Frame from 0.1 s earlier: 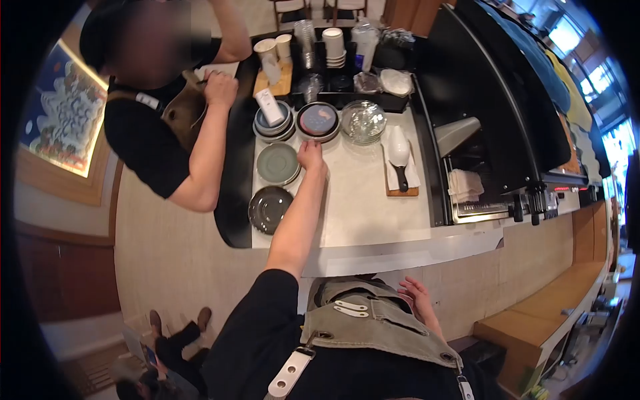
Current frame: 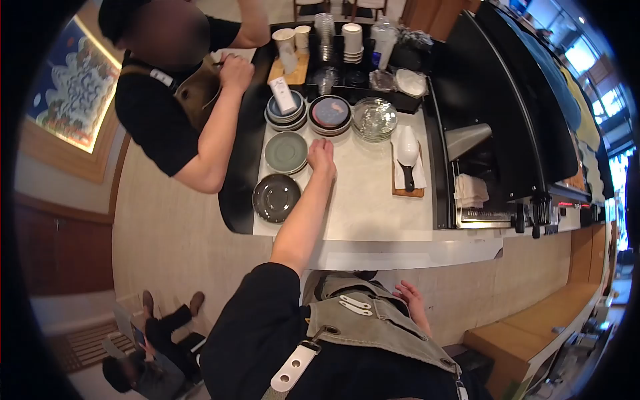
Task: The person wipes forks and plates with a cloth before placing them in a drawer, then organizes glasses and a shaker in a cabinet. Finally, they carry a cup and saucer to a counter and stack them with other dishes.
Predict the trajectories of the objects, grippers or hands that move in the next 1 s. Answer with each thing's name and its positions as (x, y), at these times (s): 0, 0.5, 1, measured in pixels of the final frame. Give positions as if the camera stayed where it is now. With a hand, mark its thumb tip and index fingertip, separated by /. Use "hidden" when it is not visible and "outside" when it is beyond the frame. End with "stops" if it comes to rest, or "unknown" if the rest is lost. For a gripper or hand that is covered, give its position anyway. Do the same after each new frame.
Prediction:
left hand: (319, 140)/(316, 138) (304, 152)/(306, 158) (444, 277)/(442, 274)
right hand: (405, 288)/(403, 282) (414, 314)/(414, 309) (417, 349)/(414, 347)

